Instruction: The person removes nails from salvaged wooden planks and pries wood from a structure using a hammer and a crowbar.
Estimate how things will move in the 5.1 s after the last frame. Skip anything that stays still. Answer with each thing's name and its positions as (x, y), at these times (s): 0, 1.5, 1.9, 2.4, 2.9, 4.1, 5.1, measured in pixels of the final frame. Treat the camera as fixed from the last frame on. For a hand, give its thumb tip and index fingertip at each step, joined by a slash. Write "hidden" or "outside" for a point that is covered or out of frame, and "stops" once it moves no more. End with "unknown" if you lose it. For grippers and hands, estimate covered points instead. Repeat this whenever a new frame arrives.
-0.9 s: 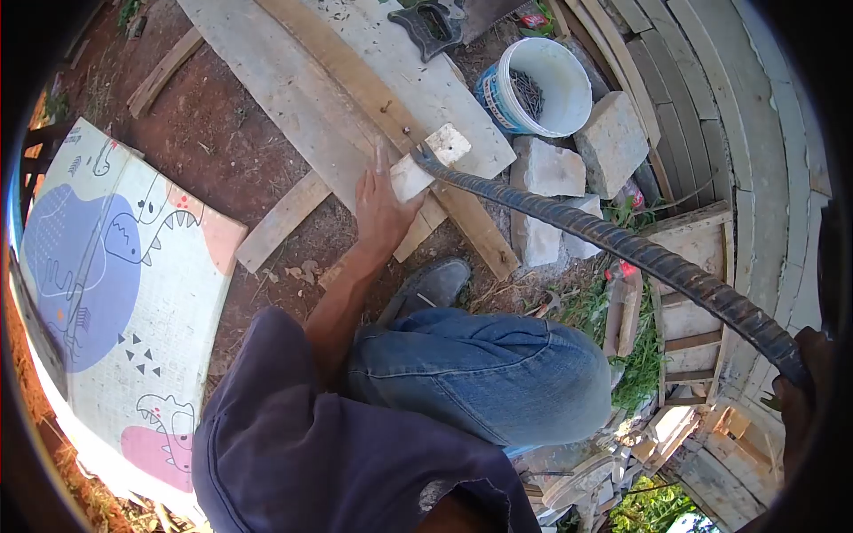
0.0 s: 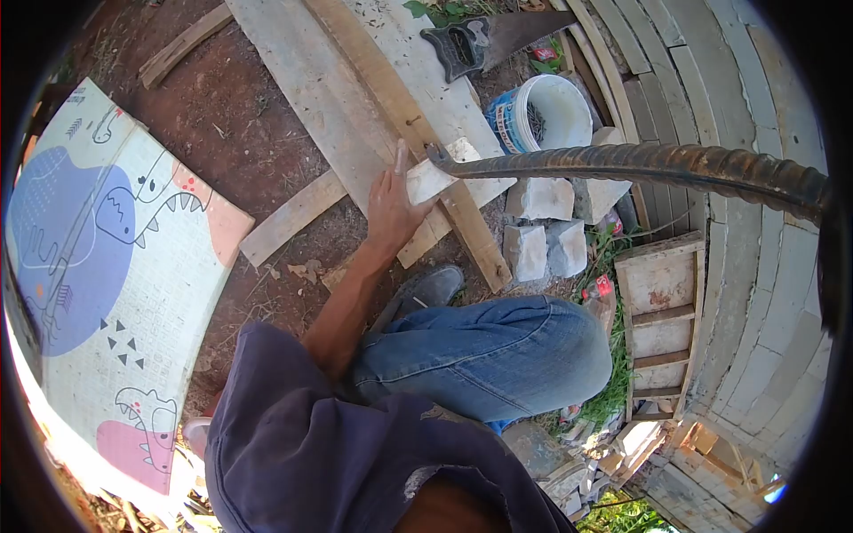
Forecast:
ribbed steel crowbar: (626, 163) (630, 178) (660, 185) (634, 264) (595, 259) (531, 315) (557, 311)
left hand: (433, 198)/(396, 143) (441, 204)/(408, 147) (442, 201)/(405, 148) (437, 66)/(431, 27) (419, 60)/(426, 32) (604, 264)/(631, 236) (559, 281)/(568, 261)
right hand: (701, 304)/(709, 248) (695, 280)/(700, 222) (758, 317)/(777, 261) (737, 401)/(757, 382) (659, 360)/(678, 362) (561, 337)/(561, 326) (633, 447)/(635, 437)

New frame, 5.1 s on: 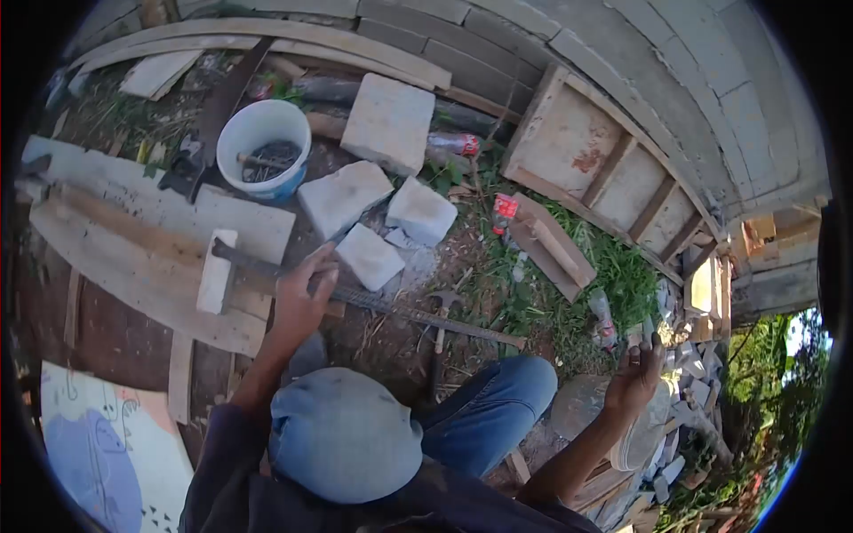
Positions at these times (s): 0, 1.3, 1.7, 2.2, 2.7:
ribbed steel crowbar: (367, 301) (330, 237) (164, 207) (97, 159) (70, 176)
small white wooden block: (216, 272) (199, 259) (198, 259) (197, 259) (189, 265)
left hand: (332, 275)/(328, 248) (206, 289)/(155, 264) (206, 292)/(155, 266) (206, 288)/(154, 267) (196, 291)/(146, 270)
right hand: (659, 351)/(655, 334) (536, 205)/(514, 217) unknown

